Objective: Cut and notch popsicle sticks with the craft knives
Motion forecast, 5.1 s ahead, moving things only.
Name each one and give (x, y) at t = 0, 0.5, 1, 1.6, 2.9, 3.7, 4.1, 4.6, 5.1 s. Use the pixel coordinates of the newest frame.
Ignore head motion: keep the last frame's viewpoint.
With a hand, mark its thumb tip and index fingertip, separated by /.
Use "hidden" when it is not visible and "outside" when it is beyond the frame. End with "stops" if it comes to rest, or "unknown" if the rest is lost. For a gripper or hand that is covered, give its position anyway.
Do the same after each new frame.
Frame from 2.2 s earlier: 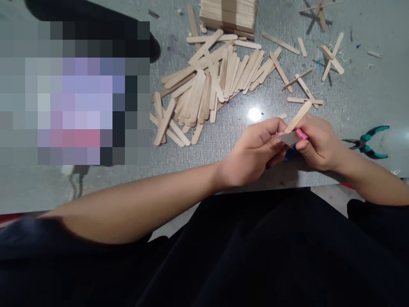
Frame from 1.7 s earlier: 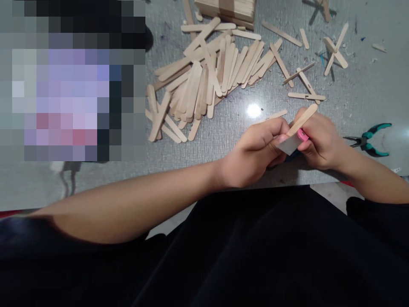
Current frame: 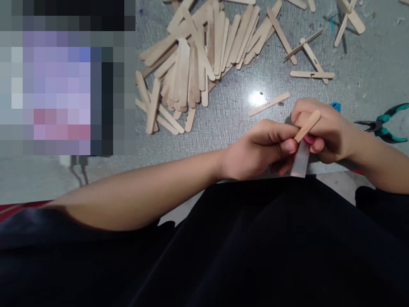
pink craft knife: (306, 145) (306, 138) (306, 138) (303, 143) hidden (341, 103) (333, 105) (327, 106) (329, 104)
wooden popsicle stick: (304, 130) (304, 122) (303, 121) (300, 130) (305, 116) (305, 117) (304, 115) (302, 113) (304, 110)
left hand: (318, 153)/(300, 166) (318, 139)/(304, 163) (320, 138)/(305, 162) (324, 152)/(293, 166) (314, 130)/(300, 151) (299, 132)/(295, 150) (298, 131)/(293, 148) (291, 127)/(291, 146) (301, 127)/(297, 145)
right hand: (318, 157)/(302, 145) (313, 148)/(290, 146) (312, 147)/(289, 144) (304, 152)/(303, 143) unknown

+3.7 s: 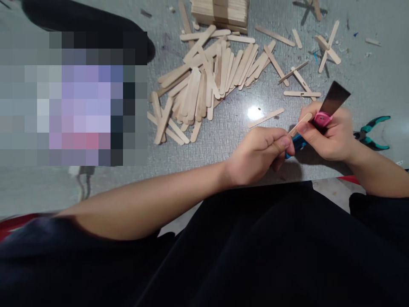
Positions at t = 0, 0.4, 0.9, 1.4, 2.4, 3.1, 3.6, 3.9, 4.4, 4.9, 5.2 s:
pink craft knife: (325, 116) (318, 118) (314, 118) (314, 117) (298, 140) (294, 147) (296, 143) (295, 141) (295, 143) (327, 119) (316, 121)
wooden popsicle stick: (297, 128) (296, 127) (294, 125) (295, 122) (296, 129) (294, 135) (291, 132) (291, 129) (293, 131) (294, 123) (296, 136)
left hand: (292, 141)/(289, 157) (291, 141)/(288, 156) (285, 137)/(285, 154) (293, 137)/(291, 153) (305, 137)/(282, 162) (312, 140)/(283, 165) (293, 147)/(283, 172) (289, 141)/(285, 168) (292, 142)/(281, 165) (305, 139)/(286, 154) (303, 133)/(288, 137)
right hand: (296, 126)/(299, 137) (294, 128)/(297, 139) (280, 135)/(294, 141) (288, 133)/(294, 142) (301, 150)/(287, 149) (298, 158)/(288, 156) (304, 152)/(294, 150) (303, 153)/(295, 151) (301, 152)/(297, 148) (300, 139)/(294, 130) (285, 139)/(305, 141)

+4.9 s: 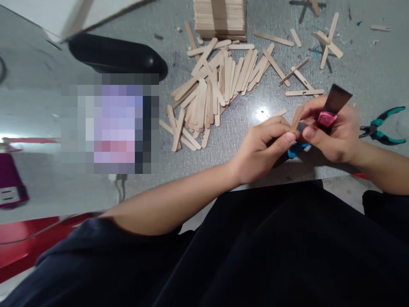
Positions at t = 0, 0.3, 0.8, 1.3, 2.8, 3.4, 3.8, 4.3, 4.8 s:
pink craft knife: (328, 116) (319, 119) (325, 123) (329, 106) (292, 137) (287, 135) (292, 132) (286, 136) (317, 92)
wooden popsicle stick: (295, 122) (299, 135) (290, 126) (300, 128) (282, 123) (289, 121) (275, 108) (283, 124) (276, 96)
left hand: (306, 138)/(290, 153) (305, 131)/(291, 136) (280, 112)/(271, 133) (304, 138)/(294, 155) (275, 138)/(264, 153) (290, 138)/(276, 157) (268, 120)/(259, 147) (284, 141)/(270, 158) (267, 111)/(268, 131)
right hand: (301, 138)/(297, 129) (287, 139)/(309, 139) (296, 136)/(306, 141) (294, 125)/(312, 131) (287, 143)/(292, 154) (285, 139)/(286, 148) (286, 136)/(289, 146) (282, 141)/(290, 155) (305, 99)/(313, 113)

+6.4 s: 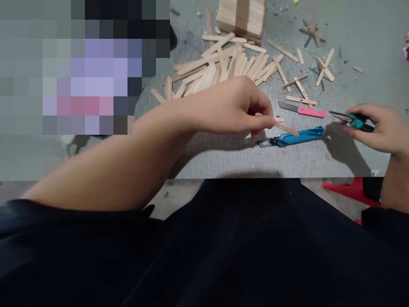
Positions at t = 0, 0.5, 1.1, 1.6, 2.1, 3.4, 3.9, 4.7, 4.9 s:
wooden popsicle stick: (283, 128) (261, 151) (263, 158) (268, 166) (272, 168) (263, 153) (255, 149) (261, 147) (258, 142)
teal-handled pliers: (355, 121) (296, 133) (292, 139) (297, 142) (298, 144) (292, 146) (289, 141) (290, 141) (292, 139)
left hand: (273, 129)/(260, 130) (259, 150)/(243, 147) (258, 150)/(252, 144) (267, 161)/(254, 153) (280, 172)/(254, 158) (268, 159)/(243, 146) (257, 154)/(240, 142) (255, 145)/(246, 140) (261, 136)/(248, 133)
right hand: (341, 132)/(340, 123) (300, 147)/(301, 147) (296, 152)/(290, 148) (298, 155)/(288, 153) (295, 158)/(284, 155) (292, 166)/(288, 164) (291, 155)/(292, 155) (292, 153)/(293, 152) (292, 151)/(291, 150)

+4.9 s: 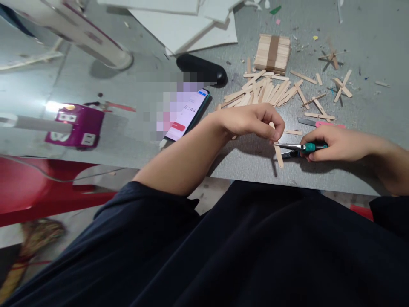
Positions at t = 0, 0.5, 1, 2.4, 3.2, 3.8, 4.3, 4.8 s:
pink craft knife: (318, 124) (318, 124) (318, 124) (318, 124) (316, 123) (318, 125) (331, 104) (318, 112)
wooden popsicle stick: (277, 150) (284, 112) (291, 123) (282, 86) (287, 98) (288, 109) (299, 125) (303, 133)
teal-handled pliers: (307, 148) (326, 139) (359, 123) (362, 116) stops
wooden popsicle stick: (302, 96) (302, 96) (302, 96) (292, 83) (292, 96) (294, 107) (303, 124) (308, 130)
left hand: (280, 146)/(270, 142) (281, 108)/(271, 113) (283, 121)/(279, 130) (280, 96)/(277, 97) (287, 110)/(283, 111) (289, 120)/(284, 117) (303, 139)/(298, 138) (308, 151)/(303, 149)
right hand: (308, 161)/(308, 159) (321, 153)/(325, 148) (350, 135)/(352, 126) (280, 83)/(293, 91) (316, 118)/(320, 120) (321, 127)/(323, 133) (318, 110)/(322, 116) (298, 128)/(307, 125)

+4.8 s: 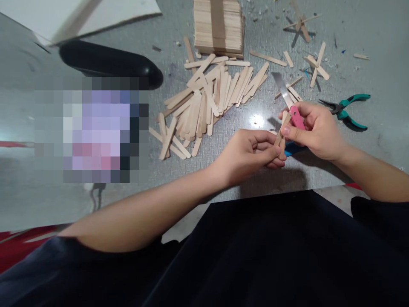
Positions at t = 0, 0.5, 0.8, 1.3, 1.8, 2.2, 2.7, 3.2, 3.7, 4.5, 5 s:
pink craft knife: (293, 110) (294, 114) (300, 111) (299, 110) (298, 131) stops
wooden popsicle stick: (281, 135) (279, 139) (279, 134) (275, 134) (262, 121) (265, 123) (264, 122) (264, 122) (262, 121) (260, 118) (259, 119)
wooden popsicle stick: (285, 132) (284, 137) (284, 133) (280, 134) (268, 121) (270, 123) (270, 122) (269, 123) (267, 121) (266, 119) (264, 119)
left hand: (290, 155)/(284, 153) (296, 155)/(288, 154) (297, 153)/(290, 153) (296, 149)/(289, 153) (283, 138)/(281, 143) (283, 142)/(281, 147) (285, 143)/(280, 148) (285, 139)/(279, 147) (280, 136)/(277, 145) (283, 137)/(277, 146) (281, 137)/(275, 143)
right hand: (271, 134)/(284, 124) (270, 132)/(289, 136) (268, 132)/(293, 135) (284, 116)/(295, 131) (300, 132)/(292, 130) (298, 135)/(290, 131) (301, 133)/(294, 129) (304, 133)/(295, 129) (305, 134)/(296, 129) (302, 135)/(297, 126) (302, 135)/(296, 130)

